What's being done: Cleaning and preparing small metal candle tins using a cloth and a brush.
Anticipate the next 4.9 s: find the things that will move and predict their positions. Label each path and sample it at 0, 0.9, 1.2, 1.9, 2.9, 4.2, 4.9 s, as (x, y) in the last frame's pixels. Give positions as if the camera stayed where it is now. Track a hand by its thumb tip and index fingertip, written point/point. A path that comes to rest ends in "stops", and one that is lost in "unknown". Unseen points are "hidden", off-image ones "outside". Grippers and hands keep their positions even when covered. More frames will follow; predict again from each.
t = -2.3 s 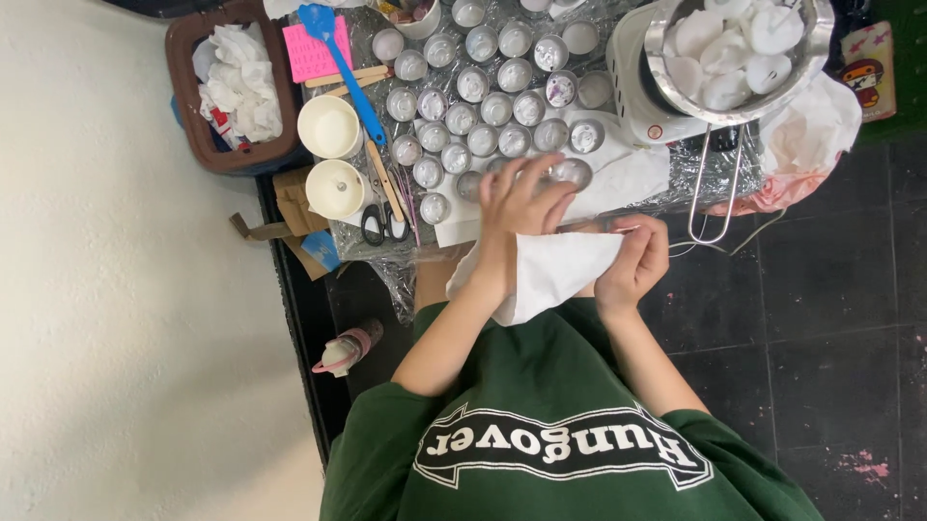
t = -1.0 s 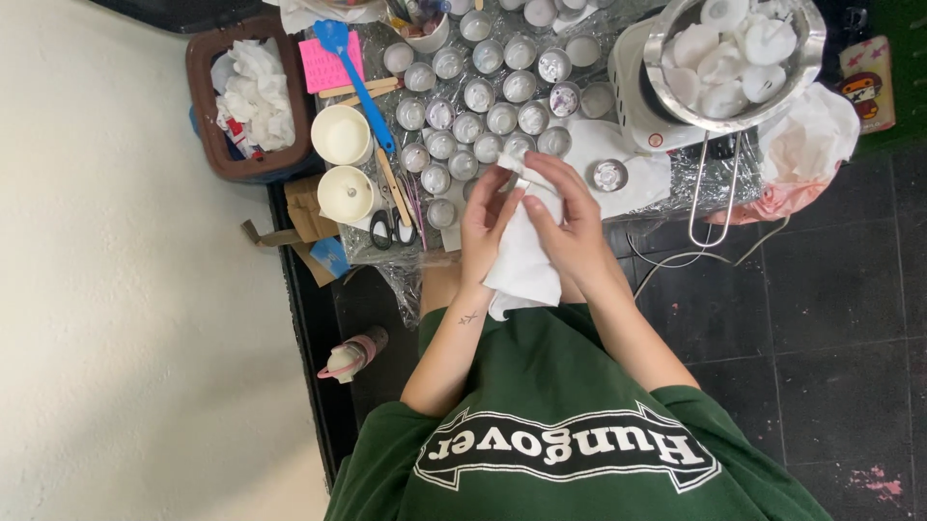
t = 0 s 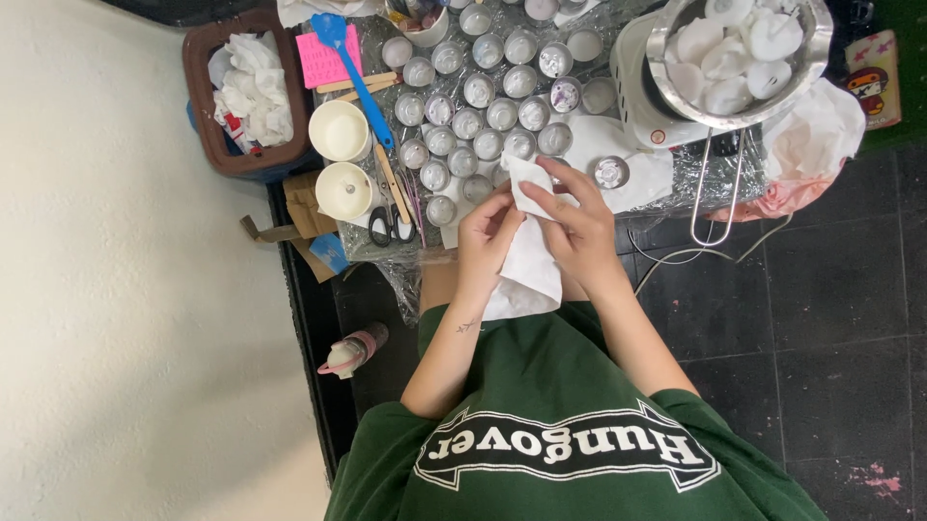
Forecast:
white paper towel: (530, 243) (543, 261) (554, 225) (546, 252) (570, 252) (551, 238) (503, 276)
small metal candle tin: hidden (549, 195) (548, 212) hidden (580, 136) (587, 139) (587, 139)
small metal candle tin: (598, 95) (598, 95) (598, 95) (598, 95) (598, 95) (524, 186) (523, 223)
left hand: (520, 210)/(524, 196) (548, 222)/(543, 207) (550, 235)/(545, 226) (528, 234)/(520, 194) (584, 160)/(576, 138) (535, 205)/(499, 162) (522, 242)/(524, 198)
right hand: (536, 213)/(524, 180) (555, 205)/(558, 181) (564, 222)/(572, 199) (538, 239)/(534, 222) (578, 224)/(599, 215) (579, 199)/(581, 191) (534, 243)/(537, 230)

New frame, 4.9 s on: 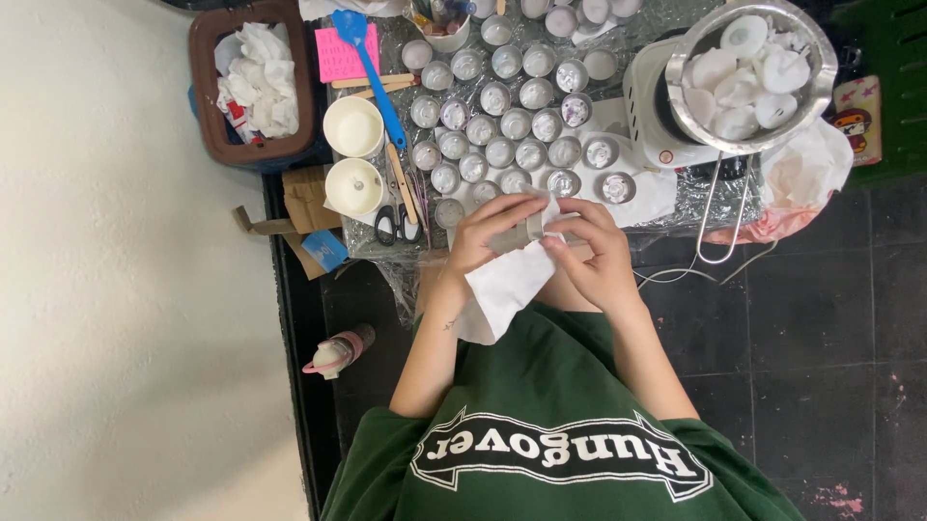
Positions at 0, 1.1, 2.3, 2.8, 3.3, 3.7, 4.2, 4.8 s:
white paper towel: (513, 278) (515, 264) (519, 247) (528, 282) (528, 290) (529, 289) (541, 244) (540, 258)
small metal candle tin: (539, 226) (554, 218) (544, 215) (545, 216) (606, 105) (608, 113) stops
metal candle tin with purple stains: (575, 109) (575, 109) (575, 109) (575, 109) (577, 106) (579, 104) (525, 157) (540, 204)
left hand: (535, 245)/(542, 201) (555, 248)/(545, 193) (552, 230)/(540, 202) (555, 234)/(548, 194) (614, 124)/(622, 68) (577, 126)/(577, 101) (541, 175)/(511, 148) (545, 242)/(538, 201)
right hand: (546, 247)/(549, 234) (547, 237)/(571, 196) (565, 232)/(559, 206) (567, 229)/(568, 219) (551, 238)/(551, 235) (548, 241)/(549, 238) (591, 214)/(581, 207) (559, 250)/(574, 200)

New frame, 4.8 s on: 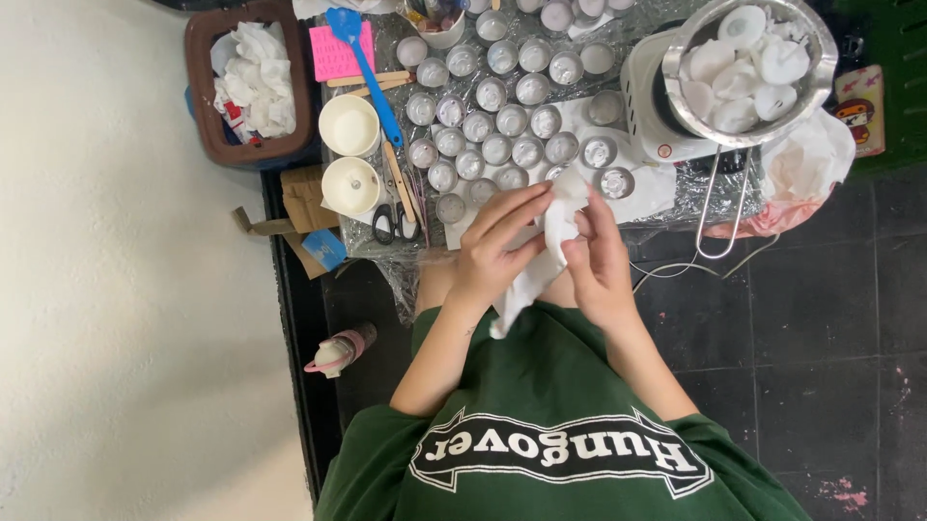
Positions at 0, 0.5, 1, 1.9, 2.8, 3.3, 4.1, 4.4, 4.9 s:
white paper towel: (545, 249) (549, 275) (572, 255) (580, 261) (578, 218) (572, 261) (565, 245) (560, 271) (555, 273)
metal candle tin with purple stains: (546, 193) (557, 231) (565, 228) (579, 220) (569, 217) (576, 224) (565, 215) (561, 98) (584, 108)
left hand: (550, 232)/(543, 190) (566, 257)/(565, 203) (557, 225)/(575, 205) (580, 226)/(585, 192) (573, 237)/(563, 197) (568, 231)/(569, 206) (536, 208)/(536, 197) (566, 104)/(558, 88) (586, 112)/(590, 108)
right hand: (564, 241)/(579, 190) (580, 234)/(577, 198) (588, 238)/(624, 186) (566, 243)/(610, 189) (592, 224)/(597, 193) (605, 210)/(596, 207) (590, 222)/(578, 199) (586, 223)/(586, 222) (577, 228)/(581, 231)

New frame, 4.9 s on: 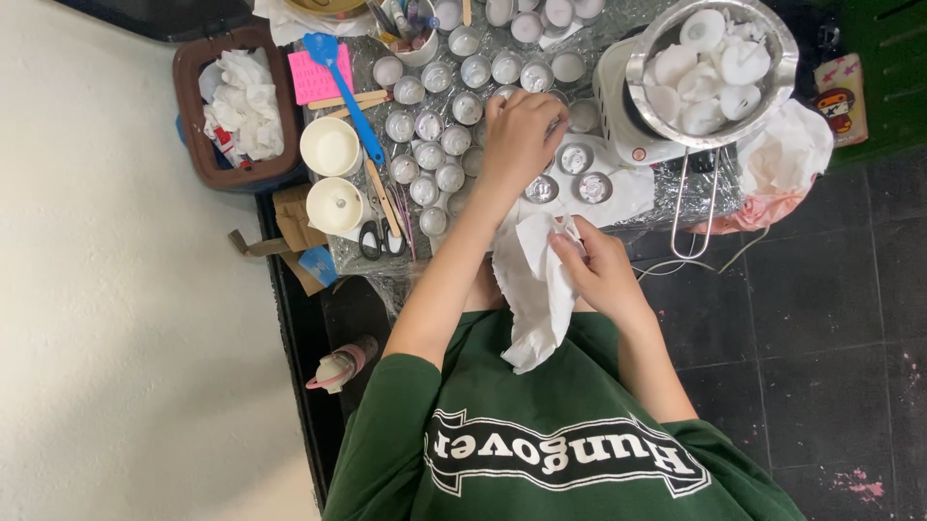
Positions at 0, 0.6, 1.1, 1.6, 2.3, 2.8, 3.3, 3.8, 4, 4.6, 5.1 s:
white paper towel: (536, 284) (537, 277) (535, 283) (549, 234) (544, 243) (531, 243) (526, 258) (565, 229) (524, 268) (532, 274) (522, 251)
small metal candle tin: hidden hidden (512, 125) (503, 204) hidden hidden hidden (516, 221) (534, 230) hidden hidden
left hand: (557, 124)/(561, 120) (521, 120)/(518, 111) (499, 117)/(515, 96) (505, 198)/(508, 180) (540, 241)/(531, 204) (536, 262)/(537, 215) (526, 263)/(528, 213) (530, 251)/(520, 204) (544, 251)/(538, 209) (553, 270)/(548, 236) (554, 225)/(550, 181)
right hand: (554, 239)/(560, 240) (554, 239)/(563, 215) (549, 243)/(561, 228) (579, 219)/(586, 182) (561, 226)/(564, 196) (558, 236)/(568, 223) (536, 261)/(545, 239) (575, 226)/(568, 209) (566, 232)/(544, 221) (550, 248)/(542, 227) (570, 224)/(562, 199)

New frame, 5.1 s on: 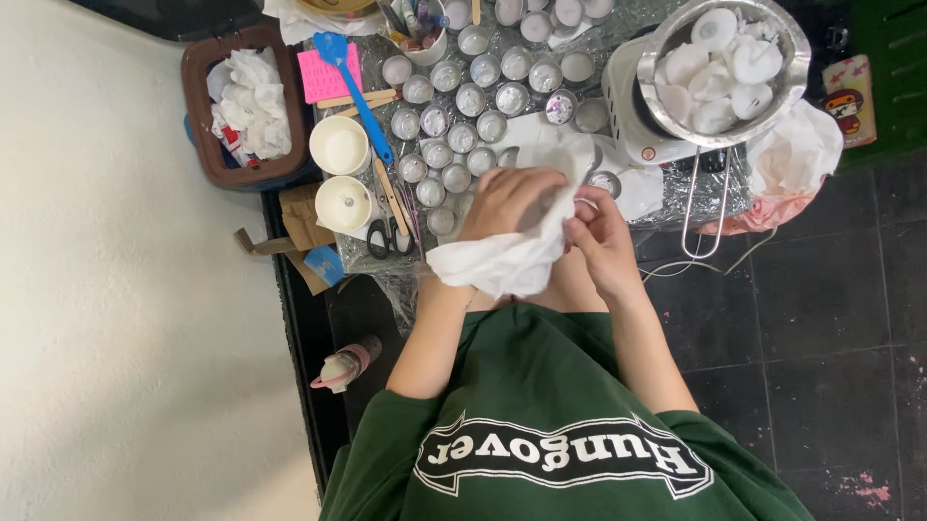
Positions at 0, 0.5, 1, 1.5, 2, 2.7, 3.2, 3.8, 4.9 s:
white paper towel: (524, 246) (542, 229) (533, 236) (519, 228) (518, 229) (559, 251) (535, 238) (535, 239) (549, 235)
small metal candle tin: (491, 126) hidden hidden hidden (478, 106) hidden hidden hidden hidden
left hand: (556, 219)/(553, 175) (542, 136)/(524, 109) (499, 113)/(501, 105) (496, 117)/(485, 100) (493, 123)/(475, 95) (544, 265)/(557, 217) (513, 242)/(508, 210) (532, 260)/(535, 222) (535, 269)/(543, 232)
right hand: (572, 219)/(565, 195) (591, 216)/(590, 215) (581, 224)/(579, 221) (567, 222)/(568, 223) (566, 224)/(567, 223) (557, 248)/(546, 232) (556, 223)/(576, 201) (539, 246)/(555, 225) (565, 226)/(554, 201)

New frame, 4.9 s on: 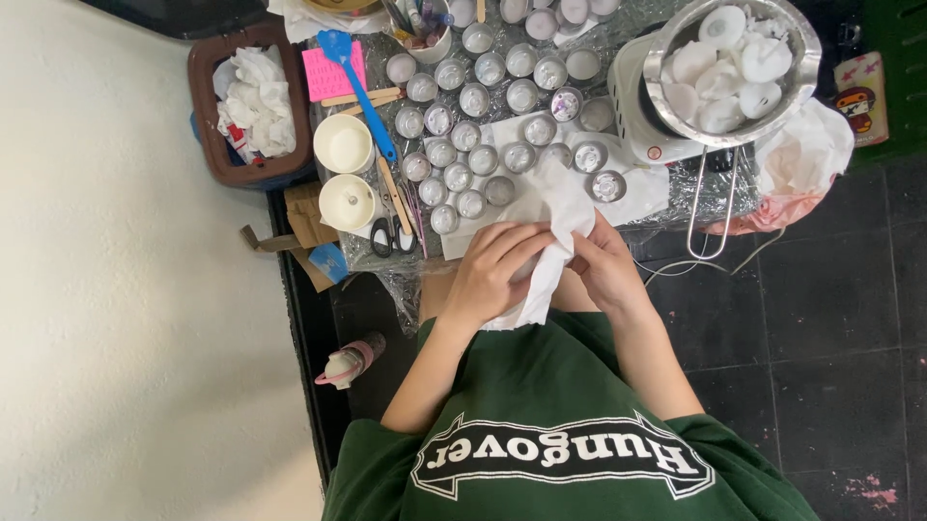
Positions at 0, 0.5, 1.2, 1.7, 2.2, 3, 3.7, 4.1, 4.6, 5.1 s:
white paper towel: (553, 239) (531, 244) (551, 239) (550, 243) (551, 233) (531, 256) (576, 225) (542, 195) (526, 190) (632, 318)
small metal candle tin: hidden (489, 219) (492, 125) stops
small metal candle tin: (521, 61) (521, 61) (521, 61) (509, 51) (521, 225) (515, 226) (510, 226) (529, 233) (526, 252) (540, 244)
left hand: (539, 272)/(548, 236) (503, 240)/(496, 201) (508, 141)/(490, 101) (507, 49)/(500, 43) (539, 231)/(529, 203) (542, 281)/(531, 234) (519, 247)/(510, 209) (539, 257)/(525, 213) (541, 273)/(525, 229) (544, 268)/(540, 219)
right hand: (570, 230)/(559, 205) (550, 246)/(538, 222) (570, 232)/(563, 207) (573, 229)/(566, 206) (555, 230)/(564, 203) (550, 257)/(552, 216) (595, 227)/(599, 191) (557, 228)/(546, 205) (537, 241)/(535, 225) (676, 298)/(665, 292)

